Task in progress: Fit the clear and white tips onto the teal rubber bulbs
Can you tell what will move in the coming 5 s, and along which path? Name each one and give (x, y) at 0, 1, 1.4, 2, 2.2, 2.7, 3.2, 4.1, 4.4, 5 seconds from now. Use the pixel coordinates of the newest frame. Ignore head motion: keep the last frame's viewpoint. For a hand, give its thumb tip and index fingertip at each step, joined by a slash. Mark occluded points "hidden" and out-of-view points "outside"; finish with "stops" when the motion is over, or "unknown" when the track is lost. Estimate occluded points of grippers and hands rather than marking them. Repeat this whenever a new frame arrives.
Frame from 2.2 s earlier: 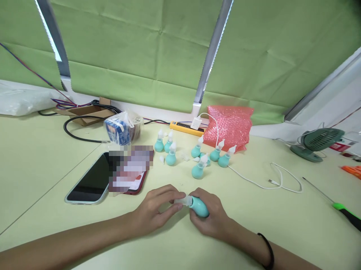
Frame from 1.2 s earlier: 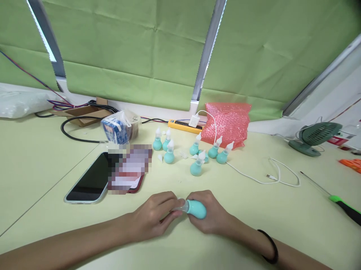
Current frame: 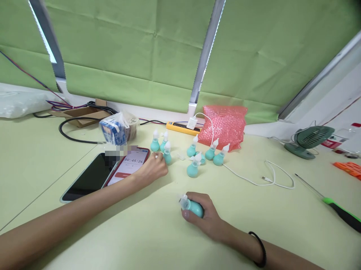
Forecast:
teal rubber bulb with clear collar: (193, 207) (196, 206) (199, 207) (198, 206) (197, 207) (199, 209) (199, 211) (197, 204) (195, 204) (191, 193)
white pointed tip: (157, 156) (185, 184) (185, 187) (181, 187) (180, 189) (185, 184) (184, 186) (179, 188) (177, 191) (180, 174)
left hand: (159, 164)/(160, 170) (187, 181)/(186, 181) (184, 186)/(185, 184) (182, 194)/(185, 193) (181, 197)/(185, 195) (186, 191)/(189, 191) (188, 195)/(191, 197) (180, 196)/(184, 190) (180, 198)/(184, 195) (184, 181)/(189, 178)
right hand: (182, 212)/(189, 214) (187, 201)/(190, 209) (189, 203)/(191, 211) (186, 204)/(192, 212) (185, 206)/(193, 213) (190, 200)/(191, 211) (188, 202)/(193, 216) (186, 203)/(185, 200) (184, 205)/(189, 209) (188, 205)/(187, 186)

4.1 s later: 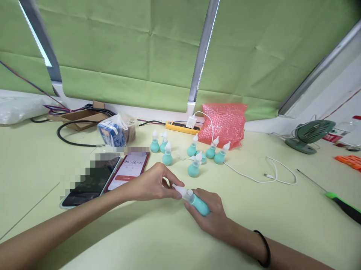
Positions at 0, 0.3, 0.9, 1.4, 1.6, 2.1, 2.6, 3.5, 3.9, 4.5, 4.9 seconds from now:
teal rubber bulb with clear collar: (200, 205) (198, 205) (193, 195) (176, 137) (176, 143) stops
white pointed tip: (180, 191) (178, 193) (181, 176) (178, 141) (177, 133) stops
clear plastic collar: (182, 156) (182, 156) (182, 156) (182, 156) (182, 156) (182, 156) (181, 168) (180, 193) (184, 209) (202, 188) (200, 192)
left hand: (182, 198)/(185, 192) (182, 201)/(185, 197) (186, 183)/(190, 180) (181, 129)/(179, 125) (183, 132)/(179, 130) (186, 135)/(187, 136) (186, 159)/(185, 162) (178, 190)/(181, 191) (186, 216)/(182, 213) (206, 189)/(207, 188) (208, 201)/(204, 199)
right hand: (188, 204)/(187, 202) (186, 207)/(191, 211) (191, 207)/(189, 187) (190, 207)/(188, 192) (191, 206)/(188, 192) (191, 207)/(187, 197) (194, 208)/(197, 219) (183, 203)/(177, 195) (187, 198)/(181, 201) (210, 182)/(210, 182) (206, 188)/(208, 187)

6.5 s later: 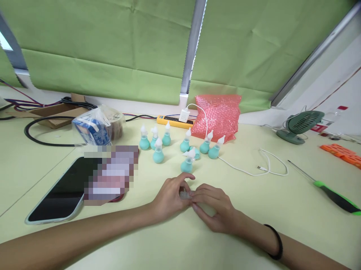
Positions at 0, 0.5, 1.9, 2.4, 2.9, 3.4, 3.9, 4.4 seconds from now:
teal rubber bulb: (197, 154) (197, 154) (197, 154) (197, 154) (197, 153) (206, 163) (205, 187) (210, 190)
clear plastic collar: (185, 195) (187, 189) (192, 193) (193, 191) (189, 186) (184, 184) (184, 180) (194, 187)
left hand: (194, 200)/(196, 181) (195, 193)/(191, 187) (200, 199)/(200, 192) (200, 198)/(201, 190) (193, 195)/(197, 184) (192, 185)/(188, 182) (191, 184)/(188, 178) (196, 189)/(197, 183)
right hand: (198, 206)/(188, 204) (197, 198)/(192, 188) (200, 195)/(197, 190) (201, 195)/(198, 190) (196, 167)/(191, 155) (205, 169)/(209, 164) (209, 197)/(204, 183) (212, 201)/(205, 187)

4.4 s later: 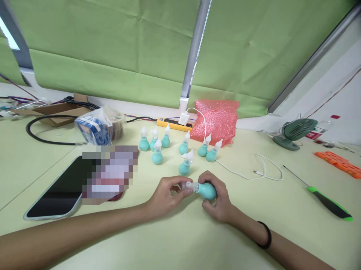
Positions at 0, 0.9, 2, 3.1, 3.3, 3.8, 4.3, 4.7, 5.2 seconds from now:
teal rubber bulb: (207, 191) (205, 198) (194, 195) (178, 196) (178, 194) (180, 196) (179, 200) (178, 200) (178, 206)
clear plastic collar: (191, 187) (193, 198) (194, 187) (191, 191) (188, 189) (191, 193) (191, 197) (190, 196) (190, 200)
white pointed tip: (184, 155) (184, 155) (184, 155) (198, 160) (201, 161) (202, 189) (201, 195) (200, 194) (200, 198)
left hand: (193, 189)/(194, 184) (193, 202)/(199, 200) (193, 192)/(195, 188) (191, 195)/(191, 191) (190, 191)/(191, 190) (192, 196)/(195, 194) (194, 201)/(196, 202) (193, 199)/(195, 198) (193, 205)/(197, 198)
right hand: (208, 201)/(201, 187) (200, 203)/(198, 197) (190, 200)/(187, 191) (192, 160)/(193, 160) (198, 161)/(202, 163) (203, 193)/(202, 186) (203, 199)/(197, 195) (201, 197)/(194, 192) (200, 199)/(193, 197)

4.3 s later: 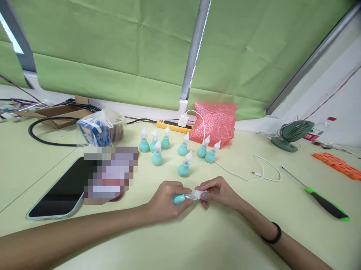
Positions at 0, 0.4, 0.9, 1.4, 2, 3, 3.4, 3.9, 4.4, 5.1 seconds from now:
teal rubber bulb: (178, 199) (177, 199) (177, 204) (180, 203) (191, 191) (206, 166) stops
clear plastic collar: (190, 197) (188, 196) (189, 198) (191, 197) (196, 186) (210, 159) stops
white pointed tip: (199, 194) (198, 193) (198, 197) (201, 193) (201, 181) (214, 154) stops
teal rubber bulb: (184, 170) (184, 170) (184, 170) (184, 170) (184, 170) (191, 178) (200, 196) (203, 203) (211, 184) (206, 190)
clear plastic collar: (187, 163) (187, 163) (187, 163) (187, 163) (187, 163) (189, 165) (193, 178) (185, 193) (196, 175) (189, 184)
white pointed tip: (189, 156) (189, 156) (189, 156) (189, 156) (189, 156) (187, 156) (190, 169) (178, 190) (179, 185) hidden
left hand: (192, 200)/(195, 201) (191, 198)/(194, 197) (191, 204)/(195, 197) (194, 203)/(197, 192) (188, 191)/(195, 175) (184, 195)/(196, 165) (190, 216)/(197, 180) (184, 177)/(178, 200) (184, 190)/(185, 187) (186, 189)/(183, 190)
right hand: (202, 198)/(195, 194) (199, 196)/(193, 191) (199, 198)/(192, 196) (194, 198)/(185, 187) (194, 193)/(195, 192) (209, 165)/(214, 158) (196, 205)/(196, 175) (205, 216)/(191, 193) (207, 182)/(202, 176) (197, 192)/(193, 184)

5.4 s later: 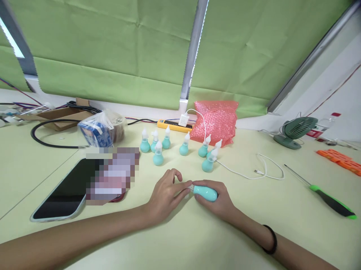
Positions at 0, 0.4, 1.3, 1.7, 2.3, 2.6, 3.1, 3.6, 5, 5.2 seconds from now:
teal rubber bulb: (206, 194) (206, 194) (206, 196) (206, 197) (208, 189) (210, 184) (211, 189) (211, 204) (205, 177) (204, 176)
clear plastic collar: (191, 188) (191, 187) (192, 187) (192, 187) (192, 181) (193, 176) (194, 183) (195, 207) (173, 185) (173, 185)
left hand: (187, 187)/(193, 183) (186, 186)/(191, 187) (187, 185)/(190, 186) (184, 186)/(186, 187) (185, 181)/(185, 183) (184, 178)/(183, 180) (180, 181)/(187, 174) (201, 215)/(192, 214) (178, 193)/(176, 176) (173, 159)/(173, 152)
right hand: (197, 195)/(192, 186) (197, 194)/(193, 186) (198, 193)/(194, 185) (198, 194)/(194, 186) (199, 186)/(198, 179) (201, 182)/(201, 176) (202, 190)/(202, 183) (204, 215)/(201, 204) (205, 176)/(206, 169) (205, 176)/(207, 168)

